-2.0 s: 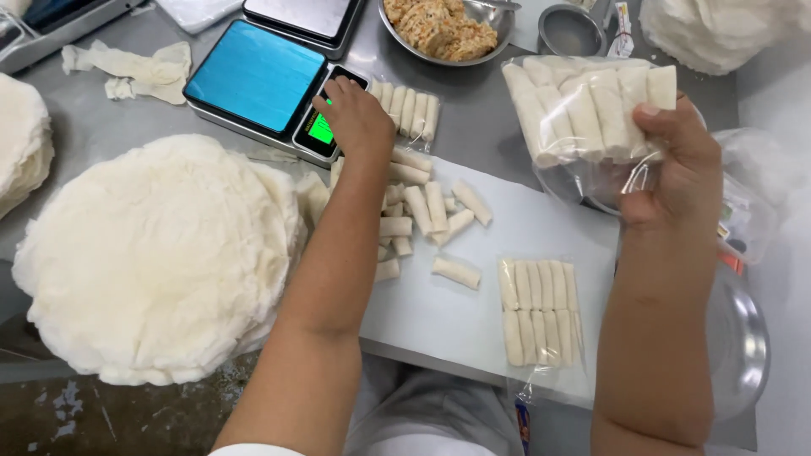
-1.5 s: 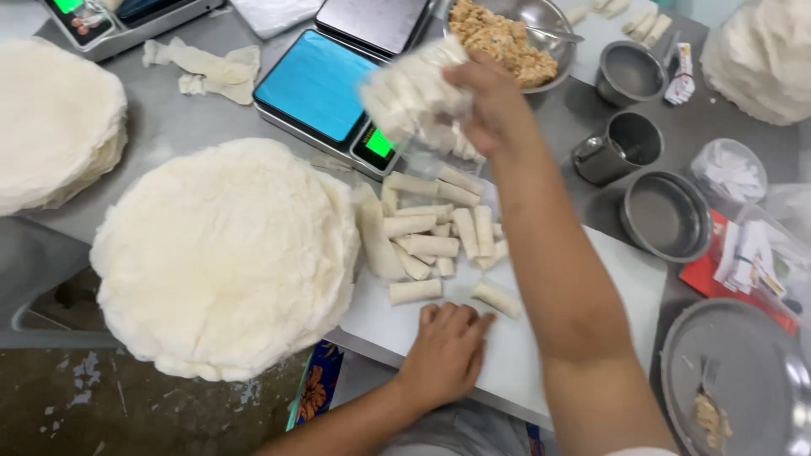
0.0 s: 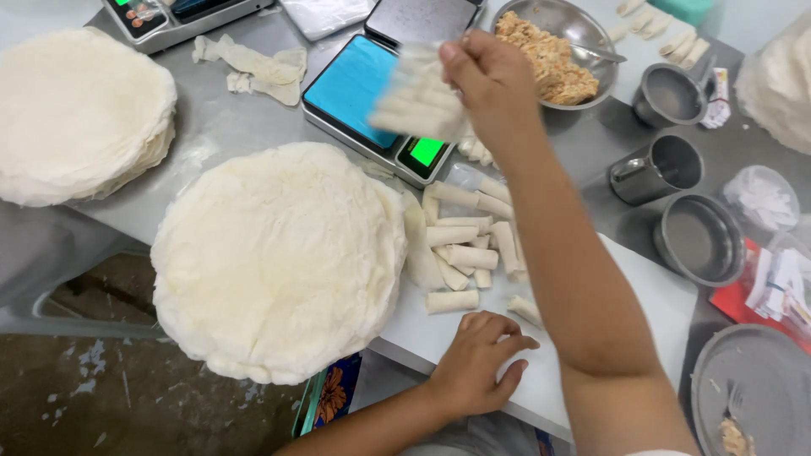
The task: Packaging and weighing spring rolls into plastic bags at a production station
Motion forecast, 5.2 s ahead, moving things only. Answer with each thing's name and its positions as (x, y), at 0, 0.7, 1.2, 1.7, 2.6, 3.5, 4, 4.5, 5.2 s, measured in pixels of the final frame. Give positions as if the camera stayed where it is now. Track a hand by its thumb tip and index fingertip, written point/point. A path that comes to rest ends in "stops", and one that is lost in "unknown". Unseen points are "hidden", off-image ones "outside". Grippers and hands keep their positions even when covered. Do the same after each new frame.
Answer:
full clear bag of spring rolls: (422, 96) (520, 395) (490, 432) outside (574, 454) (619, 446) (631, 365) (651, 335) (578, 160)
full clear bag of spring rolls: (625, 373) (625, 373) (625, 373) (625, 373) (625, 373) (625, 373) (625, 373) (603, 338) (543, 161)
left hand: (522, 362)/(536, 344) (433, 324)/(530, 332) (427, 343)/(526, 357) (500, 381)/(543, 397) (501, 359)/(588, 385) (519, 343)/(558, 355) (561, 406)/(573, 359) (540, 401)/(567, 372) (516, 374)/(531, 361)
right hand: (444, 49)/(450, 83) (685, 405)/(654, 375) outside/(631, 406) outside outside/(666, 444) outside (662, 396)/(664, 403) (670, 358)/(660, 359) (579, 169)/(592, 154)

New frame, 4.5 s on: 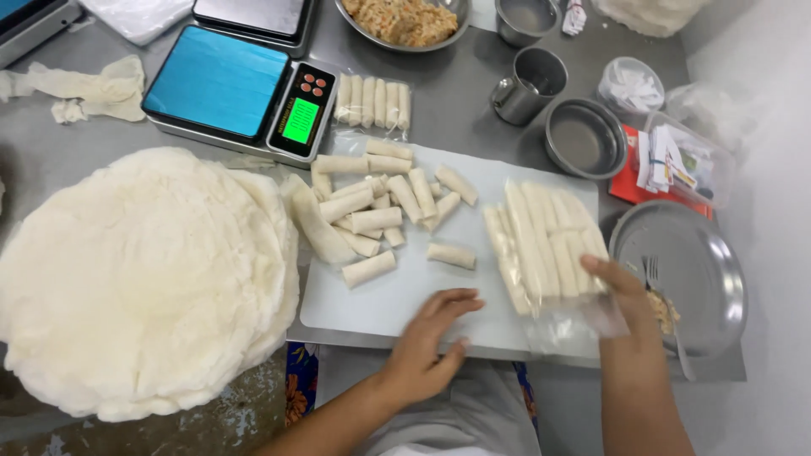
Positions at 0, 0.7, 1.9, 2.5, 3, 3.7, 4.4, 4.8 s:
full clear bag of spring rolls: (558, 243) (449, 100) stops
full clear bag of spring rolls: (509, 260) (412, 107) (413, 99) stops
clear bag with a row of spring rolls: (373, 104) (373, 104) (191, 62) (170, 61) stops
pair of white spring rolls: (389, 157) (389, 157) hidden (356, 129) (337, 150) (233, 83) stops
single white spring roll: hidden hidden hidden hidden hidden hidden (357, 195) (390, 165)
left hand: (465, 337)/(482, 302) (443, 320)/(453, 303) (448, 300)/(450, 309) (446, 315)/(447, 309) (447, 314)/(445, 321) (446, 311)/(451, 325) (453, 326)/(447, 319) (448, 324)/(445, 319)
right hand: (582, 258)/(577, 263) (458, 108)/(464, 90) (210, 55)/(184, 10) (339, 146)/(372, 134) (337, 177)/(368, 164) (236, 78)/(253, 79) (350, 199)/(350, 189) (389, 163)/(385, 135)

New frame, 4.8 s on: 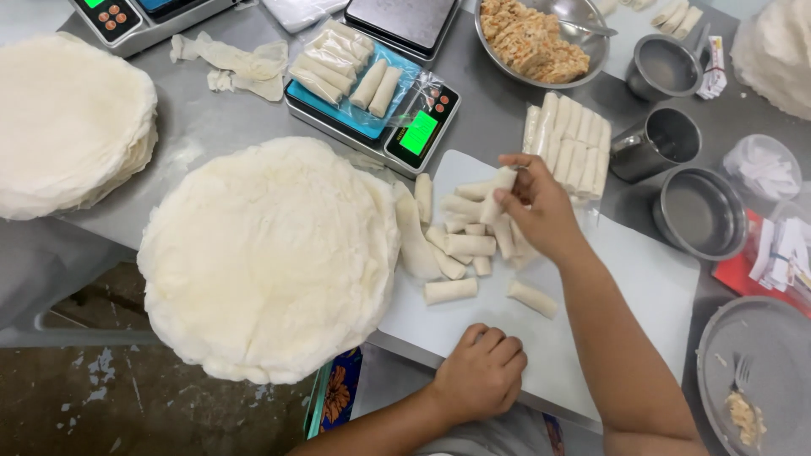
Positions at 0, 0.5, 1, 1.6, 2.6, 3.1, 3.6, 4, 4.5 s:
pair of white spring rolls: hidden (470, 254) (574, 267) (596, 291) (514, 285) (411, 55) (369, 74) stops
handful of white spring rolls: hidden hidden hidden hidden hidden hidden hidden (457, 164) (461, 223)
left hand: (518, 367)/(516, 361) (441, 299)/(447, 278) (439, 298)/(442, 273) (453, 309)/(468, 295) (484, 288)/(510, 258) (450, 308)/(458, 286) (445, 291)/(433, 245) (426, 297)/(402, 253) (425, 299)/(402, 254)
right hand: (497, 193)/(501, 164) (458, 265)/(470, 246) (567, 252)/(572, 226) (599, 263)/(592, 258) (546, 281)/(549, 251) (390, 70)/(408, 21) (401, 106)/(424, 119) (448, 175)/(460, 159) (475, 239)/(471, 207)

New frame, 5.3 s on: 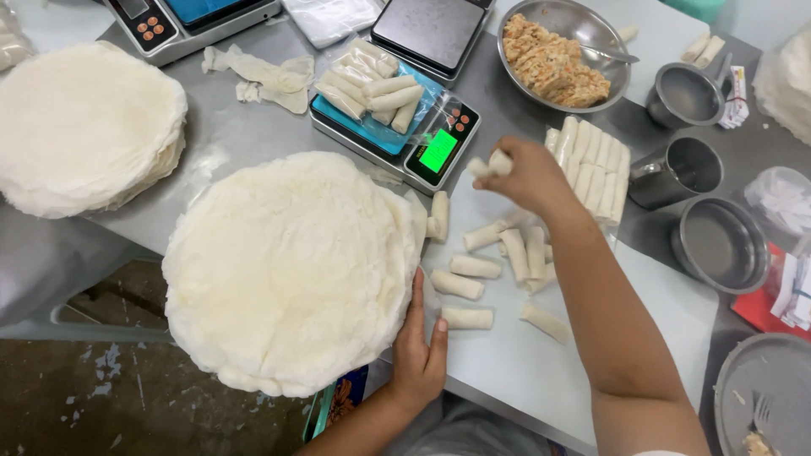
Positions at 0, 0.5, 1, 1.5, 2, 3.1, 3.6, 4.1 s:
clear bag with a row of spring rolls: (356, 77) (356, 77) (356, 77) (356, 77) (356, 77) (402, 106) (460, 131) (460, 131)
pair of white spring rolls: (398, 115) (398, 115) (398, 115) (398, 115) (398, 115) (440, 144) hidden hidden
pair of white spring rolls: (393, 92) (393, 92) (393, 92) (393, 92) (393, 92) (463, 118) hidden hidden
handful of white spring rolls: (490, 166) (385, 47) (370, 67) (378, 70) (378, 70) (456, 100) (527, 162) (610, 366)
left hand: (441, 320)/(417, 272) (440, 318)/(420, 274) (441, 317)/(422, 270) (441, 316)/(419, 271) (438, 315)/(418, 270) (440, 312)/(418, 267) (445, 206)/(444, 183) (526, 291)/(547, 293)
right hand: (476, 185)/(494, 156) (374, 64)/(370, 42) (362, 59)/(353, 41) (378, 42)/(388, 13) (422, 1)/outside (440, 113)/(454, 99) (537, 142)/(524, 150) (580, 378)/(619, 347)

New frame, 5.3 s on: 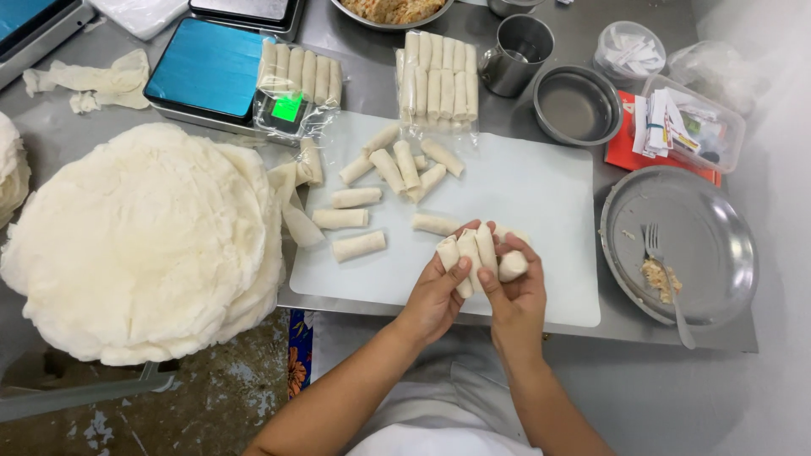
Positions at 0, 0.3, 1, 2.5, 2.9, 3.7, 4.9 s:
clear bag with a row of spring rolls: (300, 76) (300, 76) (300, 76) (300, 76) (300, 76) (300, 76) (541, 181)
handful of white spring rolls: (475, 257) (479, 262) (480, 261) (455, 277) (440, 275) (473, 279) (638, 295)
single white spring roll: (512, 236) (512, 236) (512, 236) (512, 236) (512, 236) (505, 277) hidden
left hand: (472, 254)/(479, 221) (476, 259)/(477, 224) (482, 259)/(484, 224) (467, 266)/(459, 257) (461, 271)/(445, 237) (447, 264)/(465, 246) (585, 211)/(595, 209)
right hand: (479, 269)/(507, 238) (480, 269)/(500, 253) (473, 281)/(495, 250) (484, 285)/(495, 257) (483, 274)/(484, 266) (452, 315)/(521, 262) (632, 322)/(668, 286)

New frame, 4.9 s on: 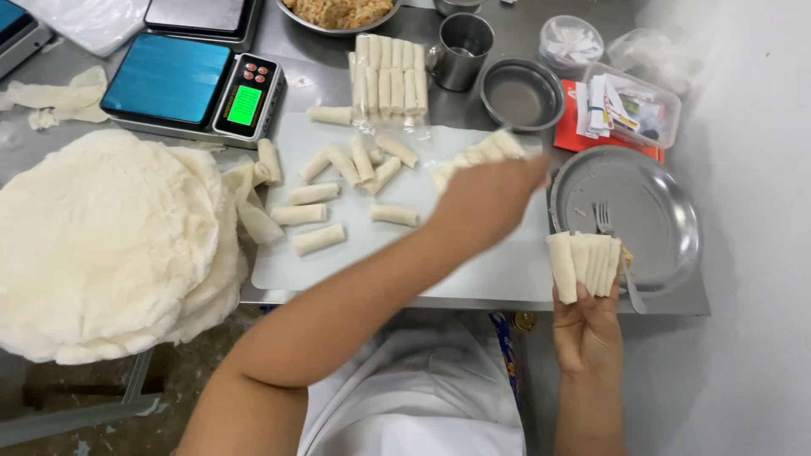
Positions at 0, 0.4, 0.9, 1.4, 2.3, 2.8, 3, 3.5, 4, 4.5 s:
clear bag with a row of spring rolls: (479, 158) (499, 211) (499, 211) (497, 214) (501, 230) (499, 232) stops
handful of white spring rolls: (584, 263) (556, 270) (574, 287) (517, 319) (508, 258) (503, 261) (499, 260) stops
left hand: (522, 184)/(532, 182) (523, 260)/(530, 235) (528, 322)/(527, 260) (499, 286)/(504, 284) (520, 312)/(521, 307) (491, 309)/(503, 304) (486, 313)/(503, 305) (476, 315)/(499, 300) stops
right hand: (578, 287)/(613, 253) (536, 290)/(607, 256) (559, 310)/(615, 274) (520, 343)/(544, 298) (497, 282)/(545, 252) (509, 289)/(560, 273) (492, 284)/(540, 254) (520, 284)/(541, 299) (486, 280)/(532, 250) (497, 281)/(531, 251)

